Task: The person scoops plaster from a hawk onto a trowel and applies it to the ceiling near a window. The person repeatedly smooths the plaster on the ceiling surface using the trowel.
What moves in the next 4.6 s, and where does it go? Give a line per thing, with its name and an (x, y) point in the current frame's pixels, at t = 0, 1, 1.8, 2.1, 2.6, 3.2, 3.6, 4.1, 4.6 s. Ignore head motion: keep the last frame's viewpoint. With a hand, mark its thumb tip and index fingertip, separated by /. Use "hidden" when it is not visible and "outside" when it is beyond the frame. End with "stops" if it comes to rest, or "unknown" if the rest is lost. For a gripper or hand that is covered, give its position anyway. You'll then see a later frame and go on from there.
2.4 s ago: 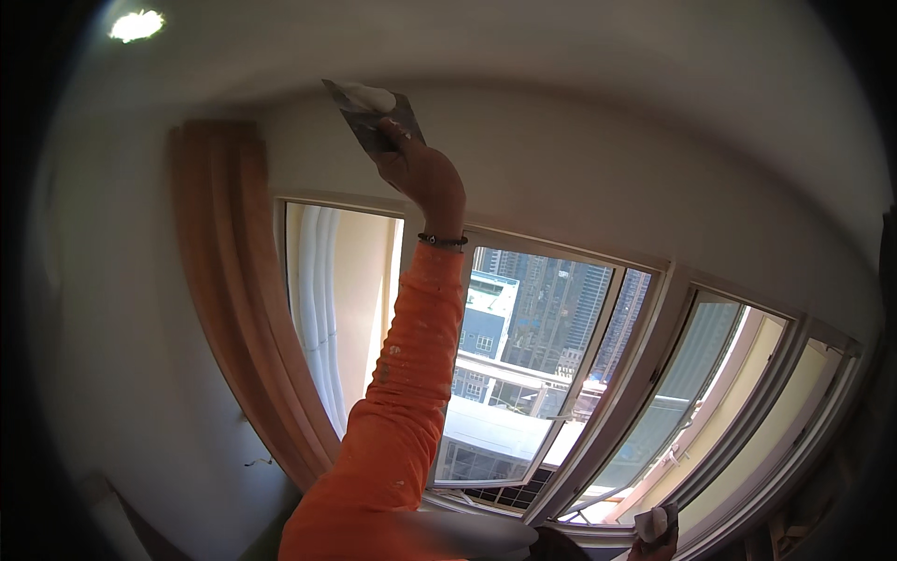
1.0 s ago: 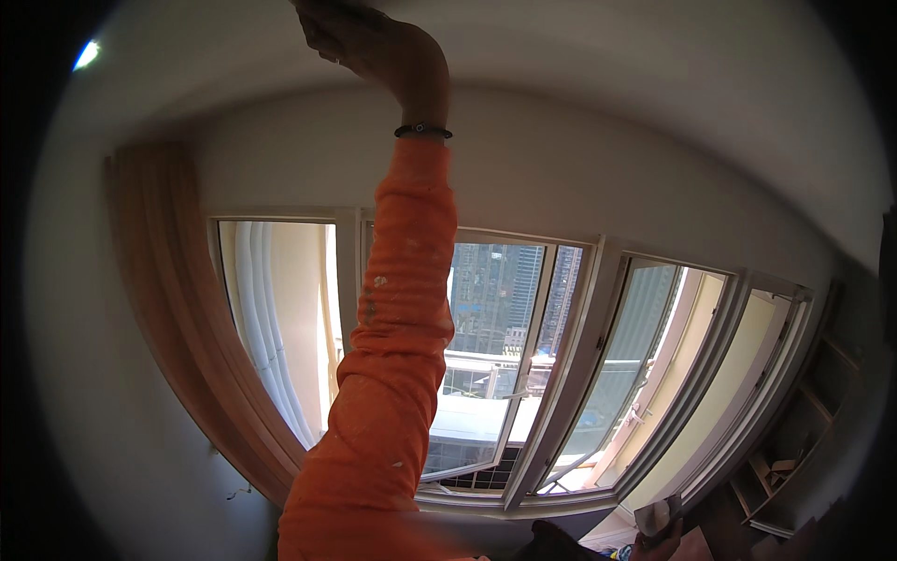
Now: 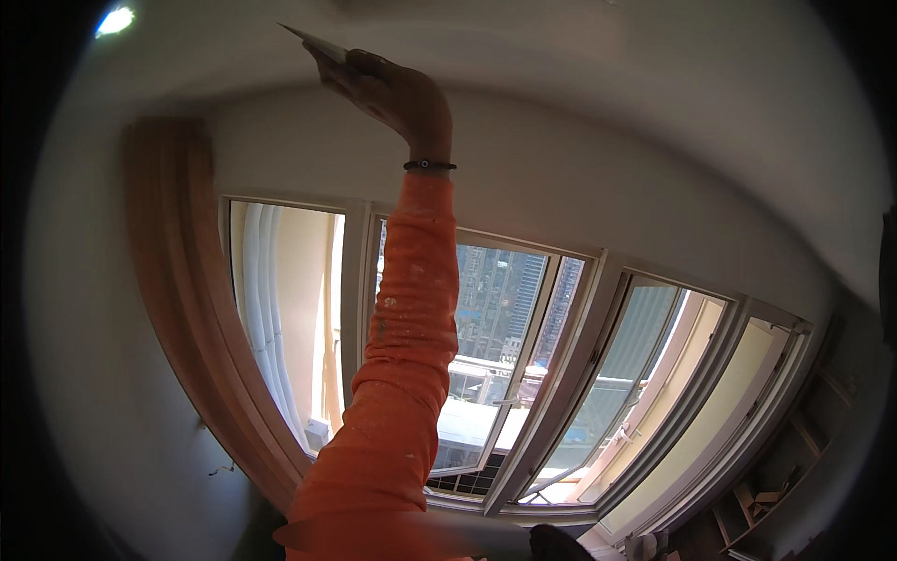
flat metal plastering blade: (317, 43) (650, 47) (269, 34) (302, 62) (324, 13) (692, 116) (260, 85) (147, 87) (214, 49)
flat metal plastering blade: (646, 547) outside (644, 540) (630, 531) (636, 542) outside (641, 526) (593, 485) (597, 504)
left hand: (368, 63)/(327, 49) (694, 79)/(664, 25) (304, 37)/(250, 38) (331, 64)/(281, 53) (361, 29)/(309, 13) (705, 148)/(699, 103) (281, 83)/(264, 76) (172, 101)/(161, 91) (216, 52)/(213, 47)
right hand: (657, 553)/(662, 536) outside/(671, 557) (656, 542)/(660, 528) (634, 532)/(637, 519) (636, 543)/(643, 530) outside/(661, 557) (661, 523)/(650, 509) (584, 492)/(601, 473) (588, 511)/(604, 490)

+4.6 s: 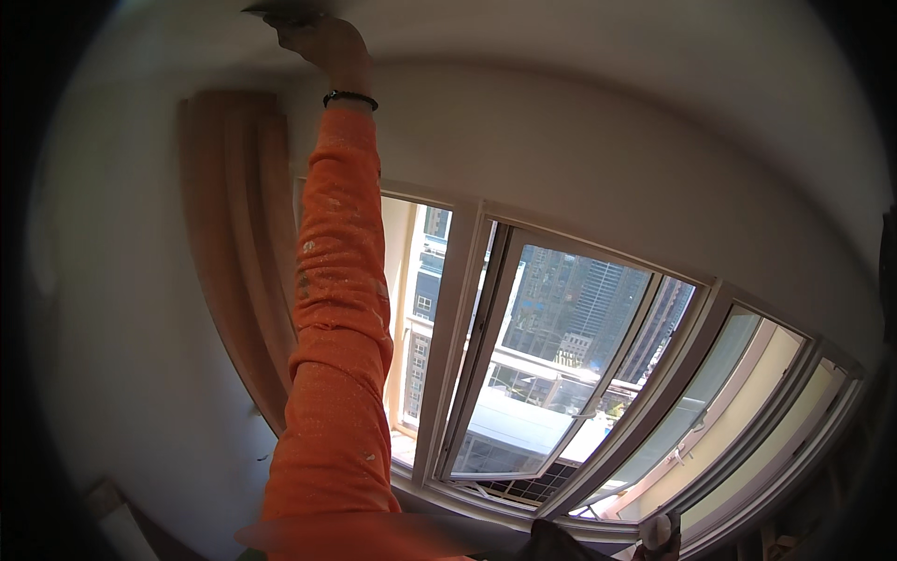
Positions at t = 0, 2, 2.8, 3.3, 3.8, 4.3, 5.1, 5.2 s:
flat metal plastering blade: (286, 10) (192, 27) (826, 105) (679, 97) outside (699, 25) (673, 530) (655, 546)
flat metal plastering blade: (660, 532) (663, 515) outside outside (685, 537) outside (646, 556) (644, 552)
left hand: (289, 11)/(284, 9) (211, 17)/(199, 20) (834, 129)/(830, 80) (696, 144)/(668, 93) (315, 1)/(277, 2) (732, 63)/(683, 14) (656, 556)/(678, 527) outside/(675, 557)
right hand: (652, 538)/(669, 518) (667, 520)/(674, 505) outside outside (701, 539)/(698, 525) outside (671, 554)/(660, 540) (650, 546)/(637, 533)

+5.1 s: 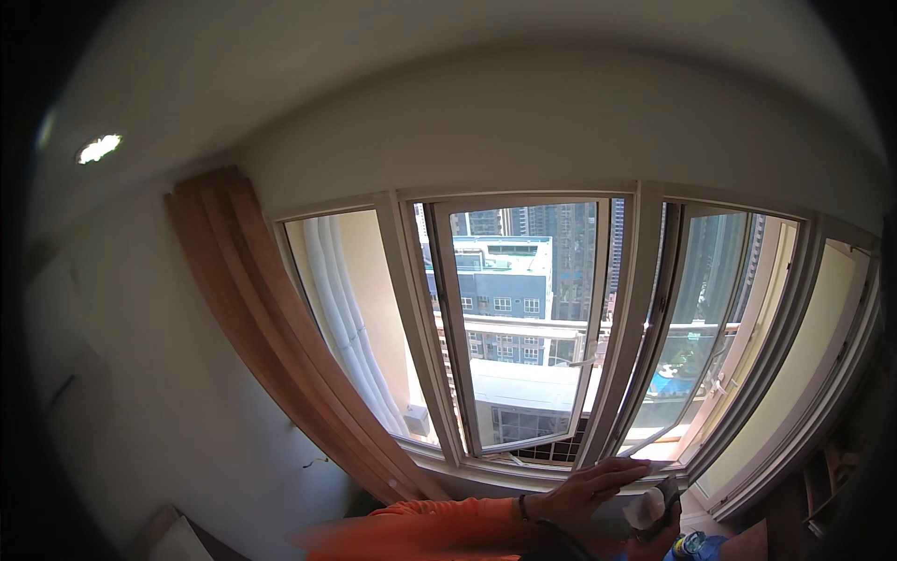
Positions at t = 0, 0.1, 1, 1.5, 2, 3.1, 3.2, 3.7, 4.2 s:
flat metal plastering blade: (638, 473) (619, 492) (512, 475) (522, 479) (568, 508) (483, 457) (457, 455) (402, 424) (331, 308)
flat metal plastering blade: (653, 508) (649, 503) (603, 453) (583, 463) (598, 475) (564, 472) (559, 461) (476, 402) (469, 404)
left hand: (622, 504)/(643, 469) (613, 535)/(644, 508) (497, 467)/(506, 459) (509, 464)/(514, 458) (554, 533)/(577, 523) (466, 454)/(479, 450) (442, 447)/(453, 444) (389, 419)/(397, 412) (323, 315)/(325, 303)
right hand: (681, 505)/(669, 489) (655, 495)/(641, 481) (632, 452)/(624, 437) (610, 450)/(585, 447) (618, 473)/(593, 465) (587, 460)/(572, 450) (587, 449)/(571, 438) (466, 410)/(509, 386) (484, 392)/(484, 411)

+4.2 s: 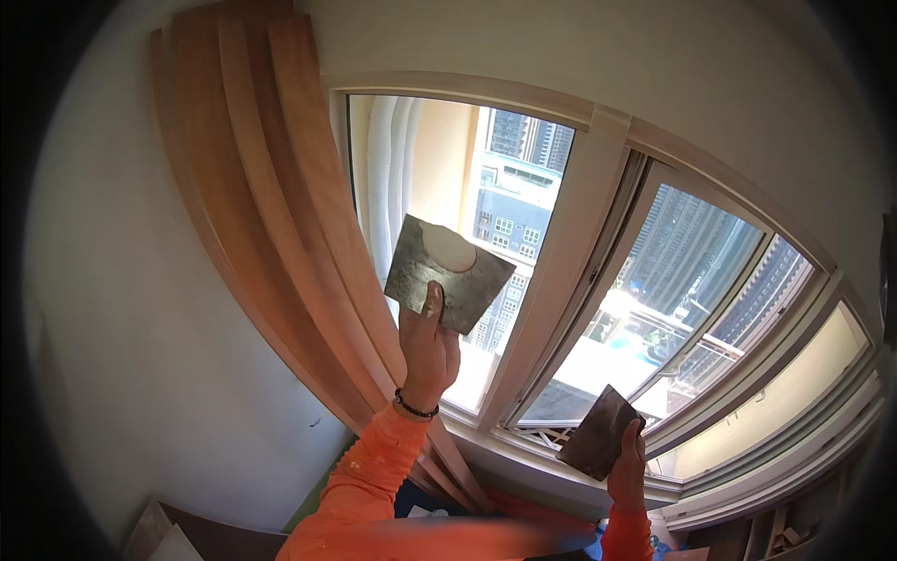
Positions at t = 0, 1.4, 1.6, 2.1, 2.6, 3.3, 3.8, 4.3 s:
flat metal plastering blade: (447, 275) outside outside outside outside outside hidden outside
flat metal plastering blade: (601, 433) (649, 510) (660, 523) (694, 543) (688, 500) (669, 494) (685, 518) (669, 490)
left hand: (433, 288)/(430, 259) outside outside unknown
right hand: (632, 428)/(613, 442) (695, 505)/(680, 496) (707, 515)/(691, 506) (721, 539)/(708, 529) (724, 494)/(708, 485) (708, 487)/(692, 478) (712, 514)/(698, 503) (703, 483)/(687, 471)

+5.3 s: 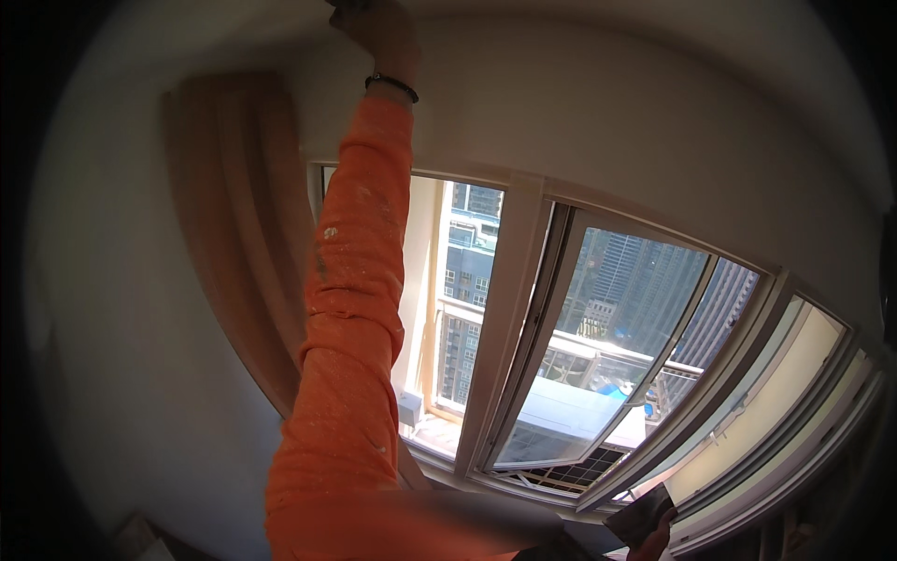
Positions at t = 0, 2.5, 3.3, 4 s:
flat metal plastering blade: (350, 4) (407, 296) (267, 48) (462, 8)
flat metal plastering blade: (639, 516) (587, 470) (595, 492) (647, 545)
left hand: outside (389, 293)/(381, 272) (325, 59)/(304, 45) outside
right hand: (676, 509)/(660, 500) (612, 458)/(599, 462) (624, 477)/(608, 475) (674, 527)/(658, 522)

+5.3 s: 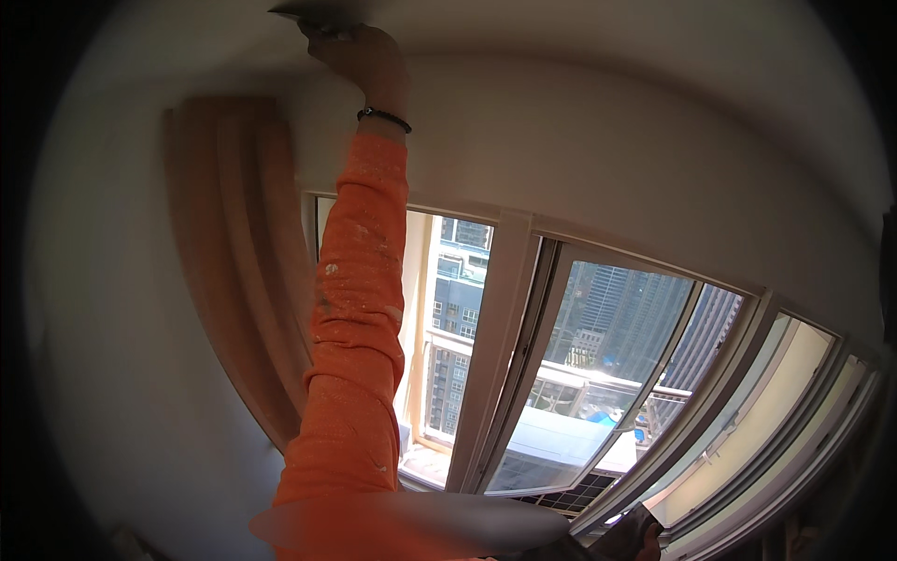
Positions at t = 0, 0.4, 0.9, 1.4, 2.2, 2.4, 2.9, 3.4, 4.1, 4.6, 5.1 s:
flat metal plastering blade: (314, 14) (617, 25) (300, 88) (296, 53) (649, 62) (617, 81) (242, 55) (459, 27) (683, 533) (568, 495) (569, 460)
flat metal plastering blade: (625, 536) (640, 550) (618, 532) (607, 535) outside outside (614, 531) (628, 559) (661, 508) (643, 518) (607, 528)
left hand: (337, 21)/(330, 10) (639, 44)/outside (335, 80)/(313, 74) (306, 84)/(299, 66) (667, 67)/(619, 28) (625, 93)/(595, 68) (283, 75)/(266, 63) (471, 16)/(444, 2) (652, 560)/(689, 541) (561, 500)/(568, 491) (556, 456)/(551, 438)
right hand: (648, 518)/(629, 515) (660, 533)/(641, 529) (644, 516)/(625, 513) (632, 517)/(612, 514) outside/(660, 556) (674, 558)/(656, 551) (643, 521)/(623, 517) (656, 542)/(637, 536) (665, 525)/(649, 516) (669, 511)/(652, 502) (628, 515)/(607, 514)

